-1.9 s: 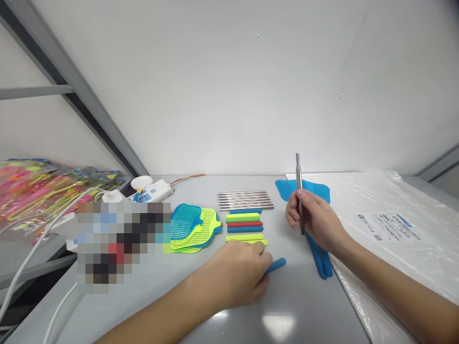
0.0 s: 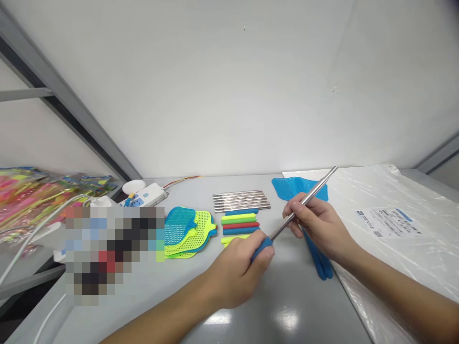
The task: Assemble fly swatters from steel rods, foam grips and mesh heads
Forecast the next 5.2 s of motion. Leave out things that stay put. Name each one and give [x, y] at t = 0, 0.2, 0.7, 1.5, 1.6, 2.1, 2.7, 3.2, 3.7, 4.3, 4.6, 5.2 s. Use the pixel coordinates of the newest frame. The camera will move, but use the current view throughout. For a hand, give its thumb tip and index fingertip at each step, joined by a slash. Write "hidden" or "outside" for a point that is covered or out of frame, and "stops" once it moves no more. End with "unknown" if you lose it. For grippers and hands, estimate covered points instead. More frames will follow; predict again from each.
telescopic steel rod: [305, 202] [301, 208] [289, 217] [285, 216] [289, 212] [301, 200] [298, 206] [294, 209] [255, 223] [247, 225] [251, 225] [255, 225]
blue foam grip: [261, 247] [262, 247] [259, 246] [259, 238] [263, 234] [276, 225] [286, 242] [282, 241] [243, 297] hidden hidden hidden
blue mesh swatter head: [179, 225] [179, 225] [179, 225] [179, 225] [179, 225] [179, 225] [179, 225] [179, 225] [179, 225] [180, 229] [184, 219] [265, 185]
left hand: [273, 248]/[270, 261] [273, 248]/[273, 262] [271, 243]/[267, 258] [271, 237]/[275, 246] [266, 235]/[264, 241] [264, 245]/[250, 258] [285, 274]/[258, 276] [283, 265]/[264, 281] [261, 235]/[260, 260] [253, 246]/[255, 271] [255, 248]/[256, 272] [257, 236]/[263, 253]
right hand: [292, 203]/[288, 214] [281, 223]/[277, 230] [293, 202]/[289, 215] [282, 211]/[279, 221] [293, 198]/[287, 209] [305, 184]/[299, 196] [301, 188]/[295, 204] [296, 190]/[292, 206] [275, 182]/[252, 194] [177, 226]/[194, 217] [181, 212]/[196, 208] [273, 186]/[285, 212]

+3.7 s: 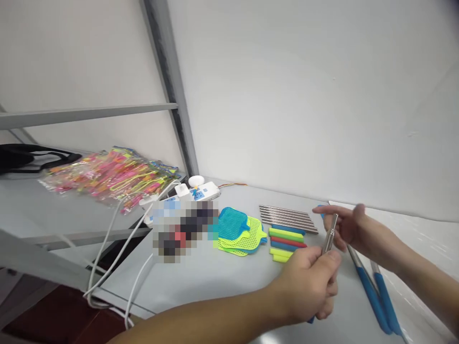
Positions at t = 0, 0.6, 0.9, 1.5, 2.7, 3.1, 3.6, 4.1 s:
telescopic steel rod: [329, 239] [315, 238] [318, 239] [317, 241] [330, 257] [335, 258] [331, 257] [327, 256]
blue foam grip: [316, 301] hidden hidden hidden [301, 308] [300, 305] [300, 305] hidden
blue mesh swatter head: [230, 223] [231, 224] [238, 216] [330, 207] [363, 219] [361, 220] stops
left hand: [339, 251]/[333, 274] [322, 260]/[324, 283] [323, 262]/[323, 285] [321, 252]/[326, 271] [334, 264]/[338, 287] [335, 264]/[341, 288] [335, 265]/[341, 288] [336, 260]/[325, 282]
right hand: [349, 207]/[313, 212] [235, 221]/[245, 217] [241, 209]/[250, 210] [340, 210]/[353, 238] [368, 229]/[372, 254] [365, 229]/[370, 256] [365, 232]/[370, 258] [356, 236]/[367, 267]

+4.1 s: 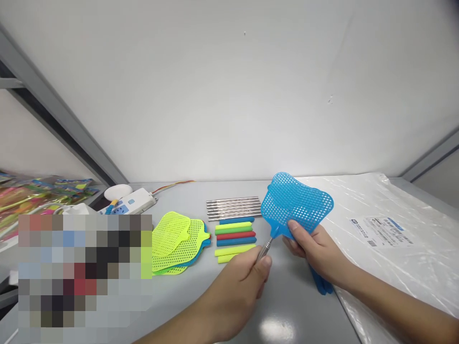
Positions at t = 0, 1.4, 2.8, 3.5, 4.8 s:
telescopic steel rod: [265, 250] [293, 228] [330, 207] [344, 199] [361, 187]
blue foam grip: hidden hidden outside outside [193, 334]
blue mesh swatter head: [295, 204] [335, 169] [434, 113] [458, 92] outside
left hand: [271, 254]/[264, 281] [271, 260]/[288, 291] [278, 263]/[267, 298] [277, 268]/[266, 300] [271, 265]/[251, 293]
right hand: [289, 221]/[302, 249] [293, 218]/[295, 230] [295, 229]/[305, 267] [294, 229]/[303, 248] [337, 189]/[339, 211]

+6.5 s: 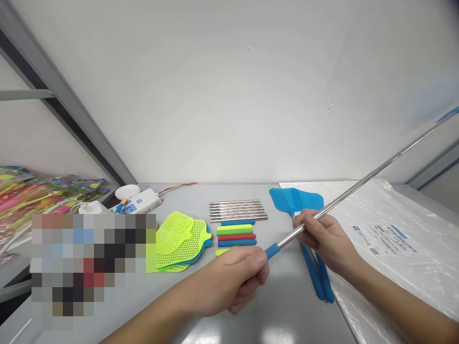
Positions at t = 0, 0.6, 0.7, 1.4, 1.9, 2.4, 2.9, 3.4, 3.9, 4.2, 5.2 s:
telescopic steel rod: [348, 192] [341, 197] [340, 197] [336, 196] [333, 196] [321, 208] [312, 218] [301, 224] [294, 247] [282, 227] [280, 228]
blue foam grip: [268, 253] [266, 254] [269, 259] [265, 257] [262, 252] [264, 254] [262, 254] [262, 253] [274, 265] [256, 274] [293, 272]
blue mesh swatter head: [449, 115] [437, 122] [437, 116] [442, 110] [452, 109] [423, 135] [398, 161] [372, 177] [338, 209] [308, 184] [273, 199]
left hand: [265, 254]/[261, 284] [263, 252]/[257, 282] [266, 257]/[261, 287] [264, 254]/[256, 285] [258, 252]/[249, 283] [261, 252]/[254, 281] [260, 251]/[252, 281] [260, 251]/[251, 279] [280, 258]/[271, 295] [264, 248]/[270, 278] [283, 297]/[289, 310]
right hand: [300, 219]/[303, 238] [299, 214]/[302, 228] [291, 223]/[298, 237] [305, 209]/[311, 228] [337, 182]/[335, 204] [294, 224]/[295, 250] [324, 197]/[295, 209] [343, 184]/[303, 187] [310, 212]/[278, 205] [280, 240]/[262, 238] [284, 232]/[291, 242]

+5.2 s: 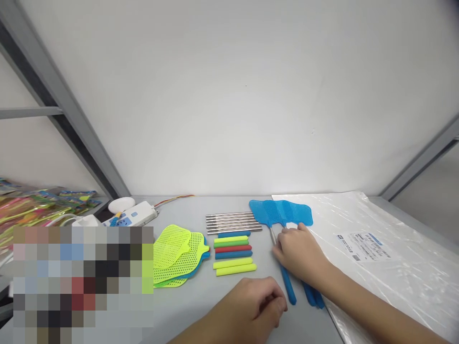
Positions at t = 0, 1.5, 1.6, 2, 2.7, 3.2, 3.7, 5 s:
telescopic steel rod: [230, 214] [230, 214] [230, 214] [230, 214] [229, 215] [236, 204] [306, 213] [364, 299]
neon yellow-green foam grip: [236, 269] [236, 269] [236, 269] [236, 269] [236, 269] [216, 269] [270, 287] [259, 267]
left hand: [280, 303]/[286, 317] [271, 286]/[270, 293] [271, 289]/[270, 294] [260, 286]/[254, 286] [257, 301]/[256, 303] [235, 292]/[242, 283] [278, 295]/[269, 298] [264, 259]/[252, 262]
right hand: [279, 242]/[285, 252] [272, 240]/[280, 248] [272, 238]/[284, 246] [250, 221]/[257, 229] [215, 212]/[219, 214] [220, 205]/[225, 207] [308, 194]/[300, 221] outside/[384, 323]

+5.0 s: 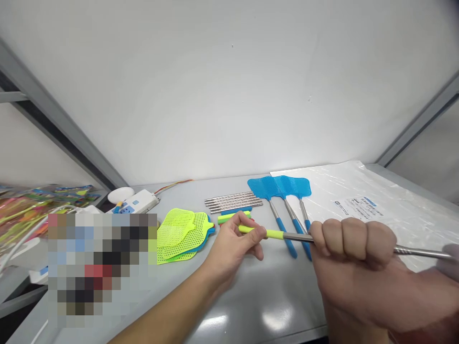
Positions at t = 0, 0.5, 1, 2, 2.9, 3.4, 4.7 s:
telescopic steel rod: [359, 246] [315, 224] [305, 222] [210, 212] [252, 220] [264, 224] [264, 225]
neon yellow-green foam grip: [261, 232] [287, 247] [279, 246] hidden hidden hidden hidden
neon yellow-green mesh swatter head: [175, 226] [175, 226] [175, 226] [176, 233] [251, 174] [277, 180] [276, 184]
left hand: [266, 225]/[254, 230] [281, 247]/[285, 272] [279, 242]/[279, 268] [207, 219]/[225, 244] [253, 227]/[259, 258] [267, 226]/[269, 253] [262, 228]/[270, 250]
right hand: outside/[376, 261] [322, 197]/[327, 233] [306, 197]/[300, 238] [173, 225]/[187, 216] [257, 178]/[254, 181] [283, 183]/[279, 187] [279, 191]/[282, 205]

